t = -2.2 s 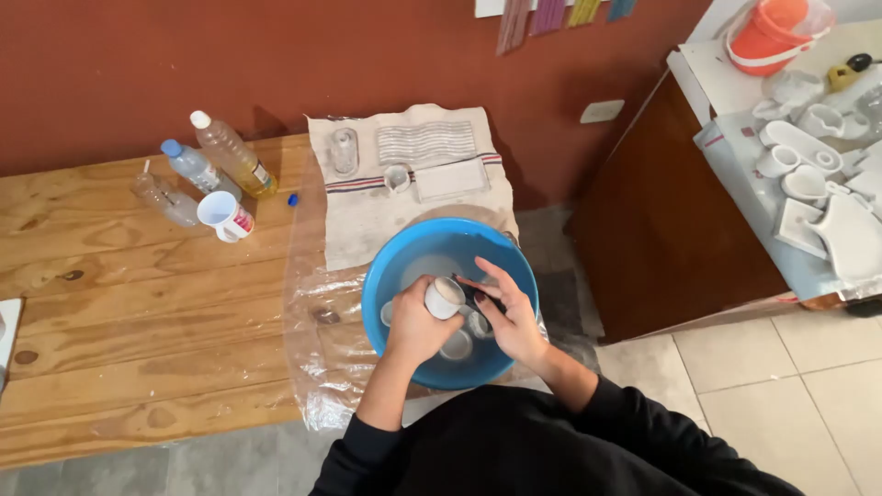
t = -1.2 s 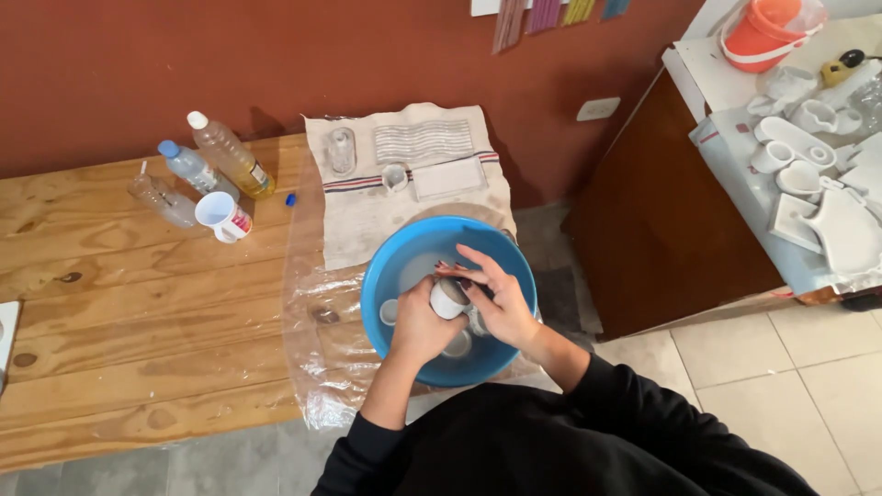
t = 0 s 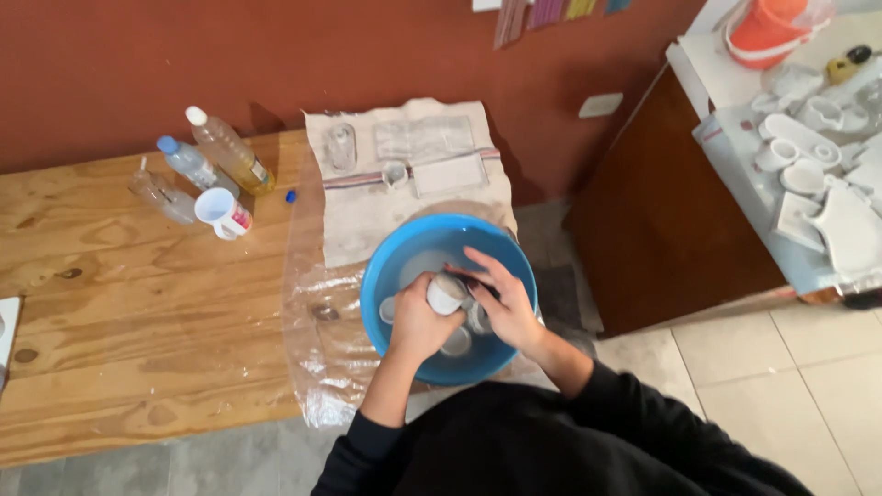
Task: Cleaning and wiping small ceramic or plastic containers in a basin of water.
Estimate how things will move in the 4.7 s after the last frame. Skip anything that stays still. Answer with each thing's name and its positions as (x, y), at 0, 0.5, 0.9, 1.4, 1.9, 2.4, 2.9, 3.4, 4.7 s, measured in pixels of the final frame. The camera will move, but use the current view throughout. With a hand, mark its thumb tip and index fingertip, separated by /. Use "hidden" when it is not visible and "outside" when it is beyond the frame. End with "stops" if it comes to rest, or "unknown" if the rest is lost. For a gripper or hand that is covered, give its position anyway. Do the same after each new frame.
small white ceramic cup: (445, 293) (440, 290) (437, 286) (438, 282) (443, 291) (422, 282) (433, 269) (442, 258) (435, 280)
black sandpaper sheet: (475, 285) (469, 284) (468, 291) (466, 290) (456, 281) (505, 260) (508, 271) (509, 274) (487, 297)
left hand: (464, 306)/(447, 280) (458, 298)/(439, 280) (453, 294)/(432, 273) (446, 286)/(425, 267) (456, 301)/(433, 277) (434, 294)/(414, 269) (441, 279)/(434, 252) (453, 272)/(436, 244) (418, 261)/(442, 270)
right hand: (472, 285)/(466, 251) (468, 286)/(462, 253) (471, 291)/(468, 259) (470, 294)/(477, 264) (458, 285)/(455, 240) (511, 266)/(513, 236) (517, 275)/(519, 247) (517, 277)/(518, 249) (493, 291)/(479, 268)

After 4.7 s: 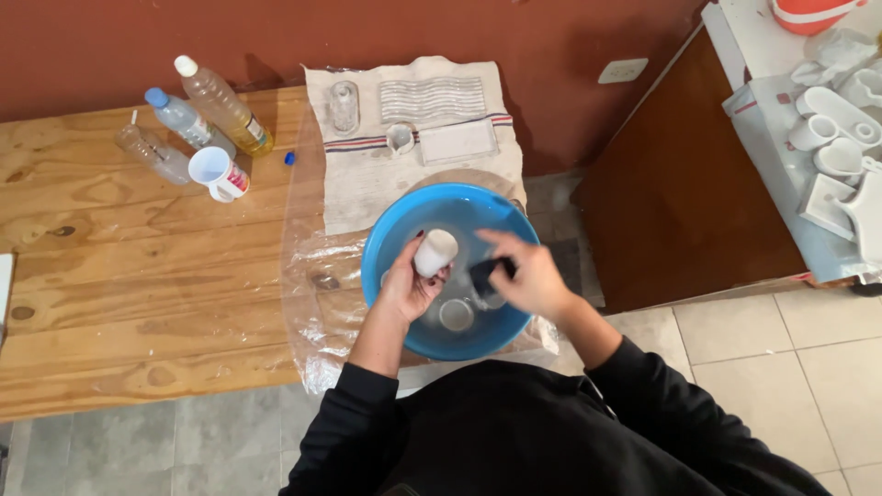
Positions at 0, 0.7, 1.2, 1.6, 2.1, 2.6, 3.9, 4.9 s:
small white ceramic cup: (436, 254) (436, 267) (440, 269) (435, 275) (439, 278) (445, 274) (464, 257) (457, 253)
black sandpaper sheet: (489, 274) (462, 268) (457, 255) (443, 258) (431, 248) (434, 248) (449, 252) (440, 247)
left hand: (419, 234)/(444, 244) (457, 278)/(438, 256) (461, 286)/(446, 260) (458, 287)/(448, 262) (460, 292)/(452, 263) (461, 292)/(453, 266) (450, 253)/(454, 241) (423, 243)/(443, 236)
right hand: (496, 268)/(483, 244) (447, 278)/(439, 247) (465, 260)/(455, 249) (466, 270)/(451, 257) (454, 264)/(441, 257) (451, 250)/(440, 250) (482, 232)/(484, 219) (453, 264)/(461, 226)

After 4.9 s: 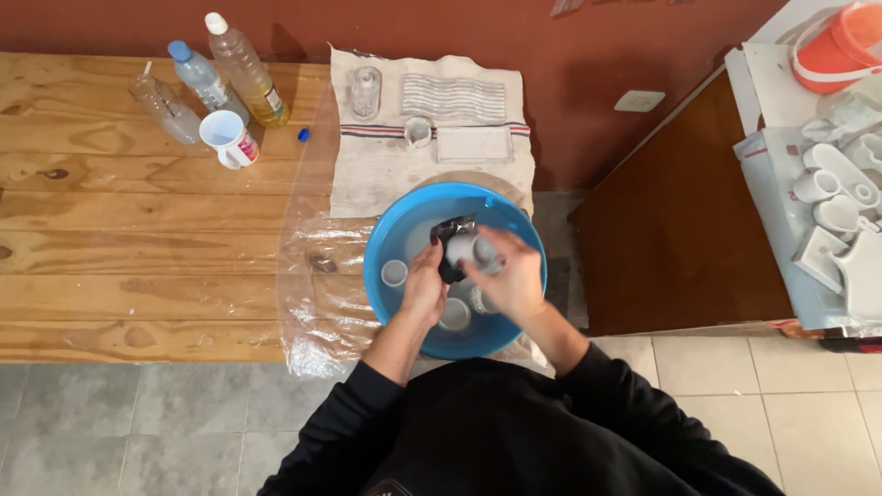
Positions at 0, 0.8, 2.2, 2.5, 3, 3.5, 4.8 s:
small white ceramic cup: (470, 252) (467, 246) (485, 249) (491, 245) (453, 246) (455, 244) (459, 233)
black sandpaper sheet: (449, 245) (450, 244) (442, 242) (433, 243) (412, 252) (408, 253) (437, 243)
left hand: (434, 239)/(454, 234) (432, 237)/(457, 235) (422, 233)/(425, 228) (424, 238)/(425, 230) (401, 244)/(400, 246) (411, 259)/(402, 250) (419, 227)/(442, 225)
right hand: (465, 263)/(478, 226) (458, 258)/(472, 219) (498, 242)/(473, 243) (497, 235)/(468, 245) (449, 261)/(449, 228) (449, 265)/(451, 229) (446, 243)/(467, 205)

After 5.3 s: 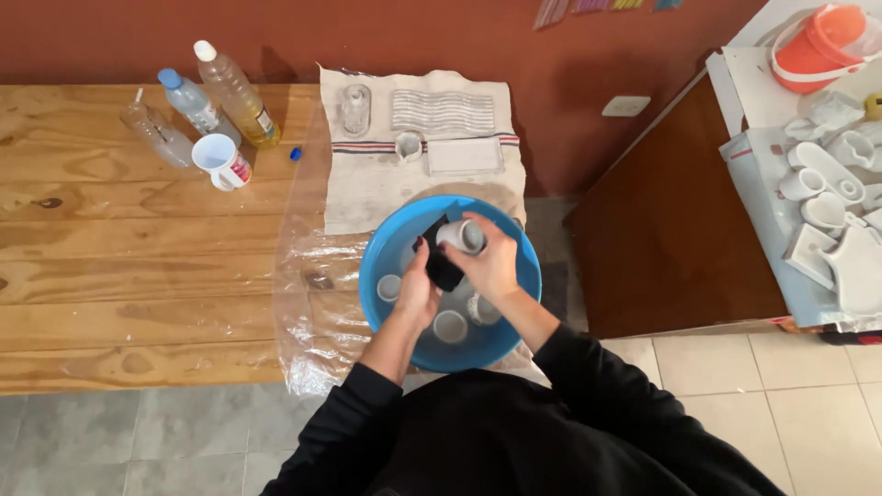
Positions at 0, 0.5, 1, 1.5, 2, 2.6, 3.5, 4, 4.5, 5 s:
small white ceramic cup: (460, 237) (463, 236) (457, 254) (452, 262) (454, 265) (452, 260) (447, 256) (460, 251) (460, 247) (458, 241)
black sandpaper sheet: (440, 258) (443, 261) (438, 260) (434, 267) (437, 268) (437, 269) (407, 282) (425, 289) (423, 304) (423, 304)
left hand: (420, 240)/(443, 239) (421, 240)/(447, 238) (421, 242)/(446, 240) (418, 240)/(448, 235) (418, 245)/(446, 240) (423, 242)/(449, 240) (412, 276)/(413, 263) (412, 281)/(409, 257) (475, 264)/(479, 248) (438, 268)/(431, 259)
right hand: (445, 246)/(464, 216) (449, 244)/(467, 219) (445, 267)/(456, 238) (438, 277)/(449, 240) (442, 279)/(450, 244) (441, 275)/(451, 239) (442, 271)/(444, 242) (472, 236)/(448, 245) (471, 248)/(463, 257) (464, 262)/(458, 233)

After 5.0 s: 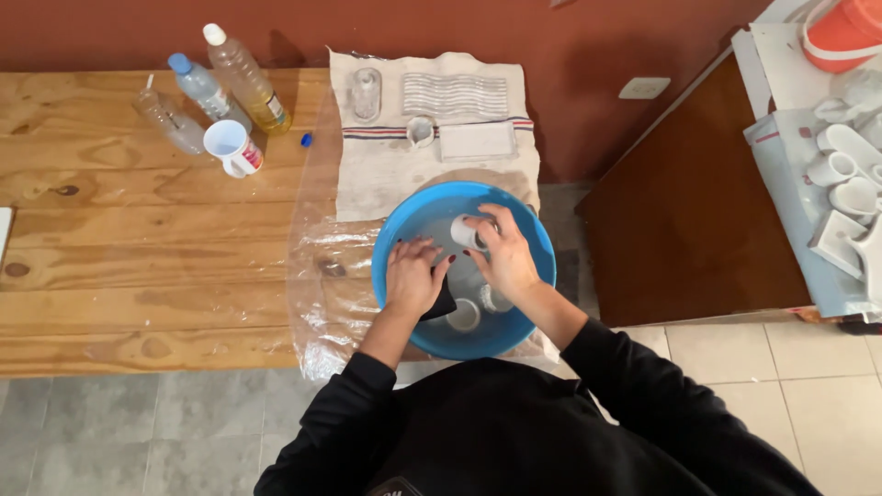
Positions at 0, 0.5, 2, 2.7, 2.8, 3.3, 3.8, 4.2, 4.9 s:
small white ceramic cup: (467, 231) (487, 248) (452, 241) (459, 255) (457, 260) (459, 255) (464, 254) (461, 261) (467, 240)
black sandpaper sheet: (440, 299) (436, 292) (418, 259) (439, 267) (440, 268) (436, 266) (438, 263) stops
left hand: (446, 259)/(439, 250) (443, 288)/(436, 266) (403, 255)/(398, 237) (422, 253)/(433, 243) (422, 251)/(438, 245) (422, 251)/(434, 241) (427, 248)/(447, 242) stops
right hand: (473, 253)/(467, 224) (482, 263)/(485, 232) (459, 234)/(460, 219) (449, 269)/(466, 238) (448, 275)/(462, 249) (450, 267)/(472, 243) (453, 270)/(462, 233) (450, 275)/(460, 239) (451, 253)/(470, 232)

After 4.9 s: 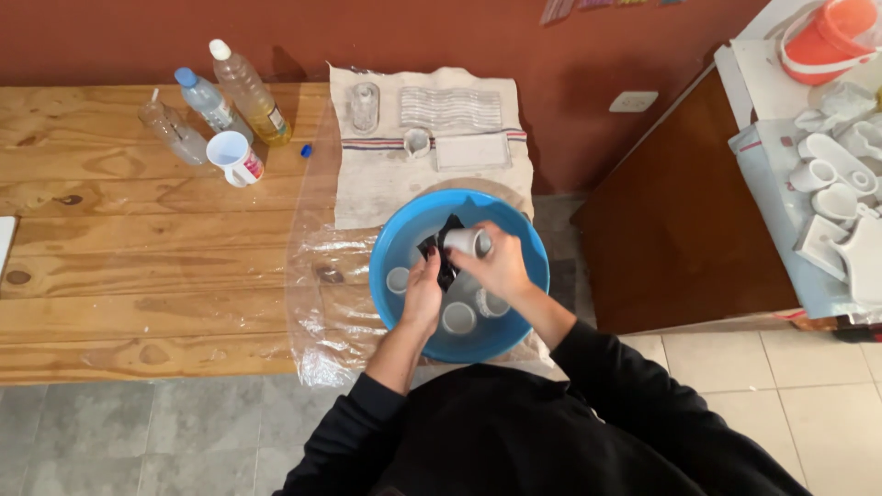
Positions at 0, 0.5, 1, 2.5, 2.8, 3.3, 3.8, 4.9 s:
right hand: (452, 255)/(471, 235) (455, 253)/(471, 227) (452, 265)/(467, 236) (453, 268)/(467, 227) (451, 274)/(464, 239) (454, 254)/(477, 231) (460, 266)/(470, 219) (451, 261)/(474, 245)

